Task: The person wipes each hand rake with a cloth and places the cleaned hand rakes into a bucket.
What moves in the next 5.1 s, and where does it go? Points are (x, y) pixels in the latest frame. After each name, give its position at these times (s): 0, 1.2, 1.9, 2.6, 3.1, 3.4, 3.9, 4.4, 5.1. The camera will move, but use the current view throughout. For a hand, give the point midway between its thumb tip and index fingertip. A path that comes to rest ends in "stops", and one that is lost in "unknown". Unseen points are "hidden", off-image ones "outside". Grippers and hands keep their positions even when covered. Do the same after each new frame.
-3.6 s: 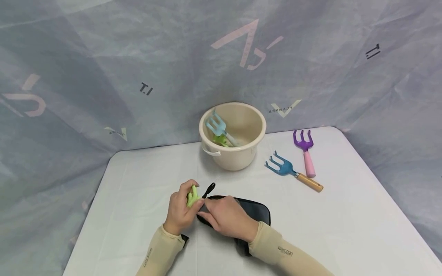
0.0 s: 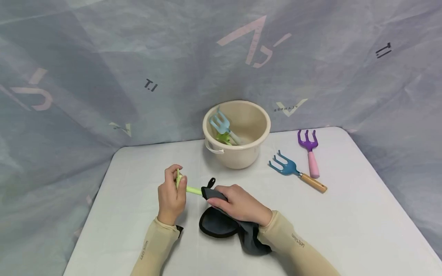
light green hand rake with wooden handle: (196, 192) (216, 200) (200, 182) (214, 140) (238, 143) stops
gray and pink cloth: (231, 220) (236, 220) (249, 206) (247, 206) (248, 206) (247, 206) (245, 205) stops
left hand: (183, 173) (211, 181) (184, 170) (186, 135) (219, 128) (215, 140) (219, 181) (219, 197) (218, 197)
right hand: (213, 205) (231, 185) (236, 182) (236, 188) (236, 188) (236, 188) (226, 185) (232, 184) (301, 177)

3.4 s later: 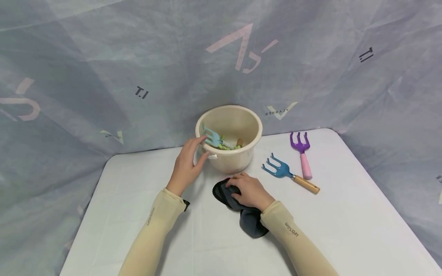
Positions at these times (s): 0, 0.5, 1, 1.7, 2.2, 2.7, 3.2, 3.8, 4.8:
gray and pink cloth: (242, 209) (239, 209) (237, 209) (239, 207) (239, 206) (239, 202) (227, 200) (219, 209) hidden
blue hand rake with wooden handle: (288, 173) (288, 173) (288, 173) (287, 174) (293, 152) (279, 155) (264, 164) (245, 174) (223, 193)
left hand: (208, 145) (213, 186) (213, 201) (213, 202) (213, 197) (201, 184) (182, 178) (178, 178) unknown
right hand: (230, 192) (220, 189) (225, 188) (294, 179) (297, 157) (275, 161) (261, 173) (243, 185) (223, 205)

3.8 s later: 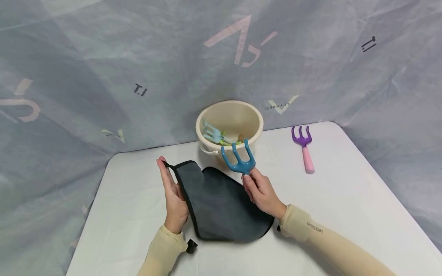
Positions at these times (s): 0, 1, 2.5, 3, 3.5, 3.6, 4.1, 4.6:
gray and pink cloth: (221, 205) hidden (219, 213) (216, 211) (218, 208) (221, 213) (219, 217) (218, 218)
blue hand rake with wooden handle: (246, 170) (225, 189) (222, 194) (222, 200) (229, 187) (227, 187) (221, 193) (219, 196)
right hand: (244, 181) (225, 201) (222, 204) (224, 208) (228, 199) (226, 198) (220, 205) (220, 207)

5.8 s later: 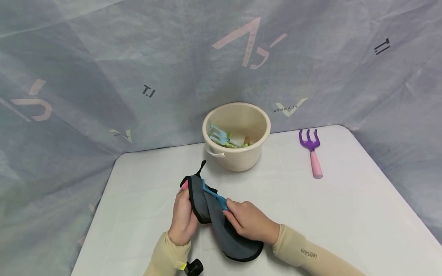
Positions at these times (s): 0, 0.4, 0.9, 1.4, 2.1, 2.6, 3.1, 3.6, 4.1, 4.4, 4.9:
gray and pink cloth: (218, 219) (196, 202) (215, 217) (214, 218) (211, 219) (210, 230) (214, 228) (218, 227) (220, 228) (220, 229) (217, 224)
blue hand rake with wooden handle: (224, 205) (225, 201) (228, 204) (231, 208) (231, 208) (230, 215) (229, 201) hidden hidden hidden (228, 189)
left hand: (194, 184) (168, 179) (222, 201) (217, 204) (208, 202) (197, 199) unknown
right hand: (228, 214) (228, 211) (230, 216) (231, 215) (239, 215) (243, 222) (237, 213) (227, 215) (227, 216) (227, 212) (231, 203)

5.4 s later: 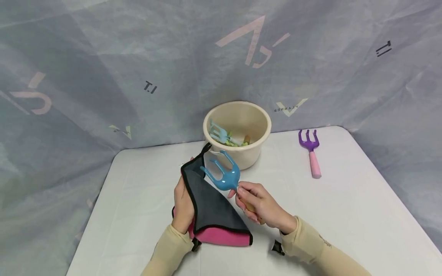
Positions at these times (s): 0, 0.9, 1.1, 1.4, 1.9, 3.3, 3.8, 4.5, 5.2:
gray and pink cloth: (209, 209) (208, 206) (215, 211) (221, 214) (223, 214) (221, 210) (222, 214) (215, 205) (233, 225)
blue hand rake with wooden handle: (233, 184) (238, 178) (229, 187) (233, 185) (233, 182) (232, 185) (228, 183) (244, 200) (238, 196)
left hand: (193, 169) (186, 174) (206, 177) (220, 187) (228, 192) (221, 189) (230, 198) (238, 207) (234, 208)
right hand: (234, 195) (236, 189) (231, 195) (233, 200) (232, 196) (235, 198) (229, 196) (244, 187) (245, 184)

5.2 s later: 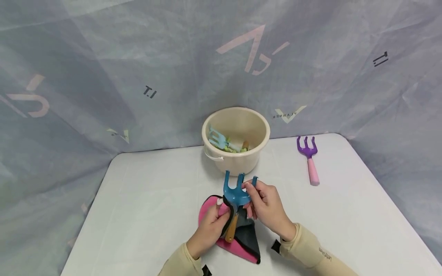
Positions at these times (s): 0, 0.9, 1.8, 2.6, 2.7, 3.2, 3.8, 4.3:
blue hand rake with wooden handle: (236, 202) (237, 201) (240, 194) (239, 196) (239, 195) (238, 190) (244, 183) (248, 177)
left hand: (232, 215) (236, 214) (239, 208) (238, 208) (236, 206) (233, 206) (227, 200) (226, 203)
right hand: (244, 190) (245, 190) (249, 188) (249, 189) (250, 188) (251, 185) (257, 178) (260, 173)

